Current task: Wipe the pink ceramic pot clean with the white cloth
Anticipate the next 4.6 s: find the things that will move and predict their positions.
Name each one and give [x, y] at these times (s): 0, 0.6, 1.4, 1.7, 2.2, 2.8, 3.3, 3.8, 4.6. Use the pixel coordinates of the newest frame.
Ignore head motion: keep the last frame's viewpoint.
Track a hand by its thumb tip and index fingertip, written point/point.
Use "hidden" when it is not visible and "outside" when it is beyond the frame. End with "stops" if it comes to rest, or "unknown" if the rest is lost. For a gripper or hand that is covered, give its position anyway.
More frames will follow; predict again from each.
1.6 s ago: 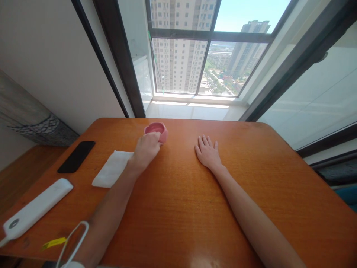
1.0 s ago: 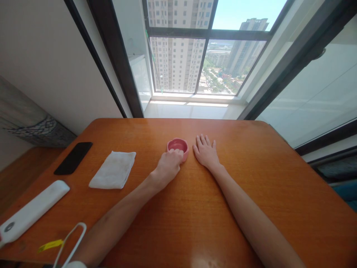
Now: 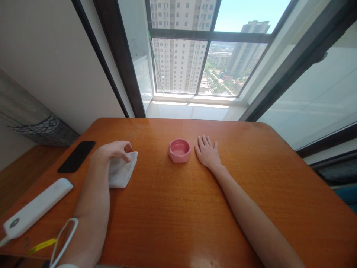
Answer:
white cloth: [117, 170] [155, 152] [184, 207] [182, 205] [182, 207] [182, 207] [182, 207] [183, 208] [185, 186]
left hand: [128, 160]/[130, 151] [157, 148]/[157, 145] [190, 210]/[188, 201] [189, 216]/[186, 211] [194, 219]/[191, 217] [191, 219]/[188, 216] [212, 227]/[199, 217] [209, 214]/[198, 181] [188, 173]/[192, 158]

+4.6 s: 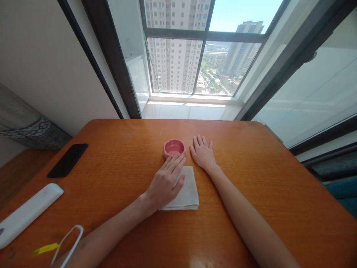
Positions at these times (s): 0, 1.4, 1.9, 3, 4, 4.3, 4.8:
white cloth: [181, 188] [180, 188] [180, 188] [180, 188] [180, 188] [180, 187] [210, 117]
left hand: [183, 175]/[186, 159] [158, 148]/[155, 139] [158, 148]/[155, 139] unknown

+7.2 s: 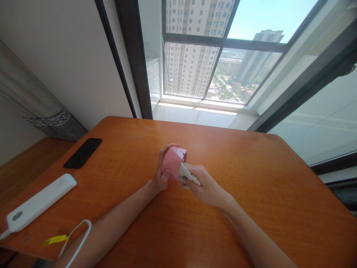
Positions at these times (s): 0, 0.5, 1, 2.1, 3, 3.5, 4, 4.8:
left hand: [169, 173]/[173, 148] [169, 173]/[172, 147] [169, 176]/[173, 149] [170, 177]/[174, 149] [168, 177]/[174, 149] [176, 186]/[176, 152] [172, 180]/[175, 151] unknown
right hand: [186, 185]/[187, 185] [186, 181]/[186, 181] [187, 181]/[185, 179] [183, 178]/[185, 180] [181, 183]/[184, 185] [191, 171]/[183, 164] [189, 172]/[185, 169] [187, 175]/[183, 173]

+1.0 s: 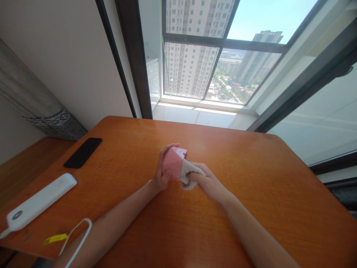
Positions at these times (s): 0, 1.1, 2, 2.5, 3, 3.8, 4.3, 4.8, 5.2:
left hand: [170, 175]/[174, 148] [170, 176]/[174, 149] [169, 176]/[175, 149] [176, 186]/[176, 151] [172, 179]/[175, 151] unknown
right hand: [187, 180]/[185, 179] [183, 178]/[185, 179] [182, 182]/[184, 185] [191, 170]/[184, 164] [189, 172]/[185, 168] [188, 174]/[184, 173] [189, 171]/[185, 169] [184, 178]/[184, 179] [186, 176]/[186, 177]

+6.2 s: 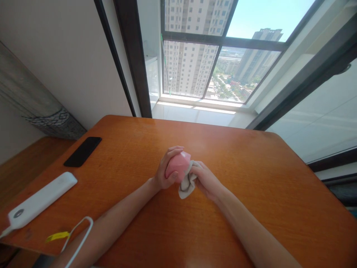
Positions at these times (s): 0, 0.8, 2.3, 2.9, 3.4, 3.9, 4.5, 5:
white cloth: [188, 182] [182, 178] [189, 175] [188, 170] [186, 175] [187, 173] [196, 166] [197, 169]
left hand: [178, 176]/[181, 152] [174, 159]/[179, 147] [181, 167]/[183, 150] [175, 159]/[178, 146] [173, 161]/[179, 147] [171, 157]/[180, 145] [185, 167]/[185, 146] [184, 167]/[185, 148]
right hand: [185, 169]/[188, 174] [181, 175]/[173, 178] [194, 153]/[180, 160] [175, 177]/[176, 169] [178, 180]/[179, 182] [175, 178]/[180, 180] [192, 165]/[189, 158] [187, 174]/[184, 161]

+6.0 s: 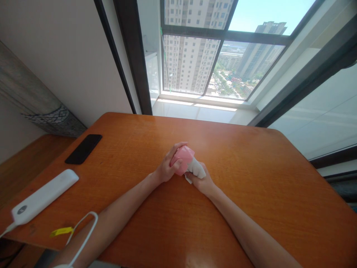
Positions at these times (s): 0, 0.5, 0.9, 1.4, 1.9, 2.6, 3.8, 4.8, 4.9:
left hand: [182, 160]/[186, 145] [181, 162]/[187, 146] [182, 164]/[188, 145] [188, 175]/[189, 145] [186, 167]/[187, 146] [184, 164]/[186, 146] [186, 169]/[187, 143] [184, 164]/[187, 146] [183, 163]/[186, 145]
right hand: [184, 174]/[189, 174] [186, 176]/[189, 181] [187, 175]/[192, 178] [194, 167]/[193, 162] [191, 166]/[189, 161] [188, 169]/[187, 162] [192, 167]/[191, 164] [188, 169]/[187, 167] [188, 170]/[189, 170]

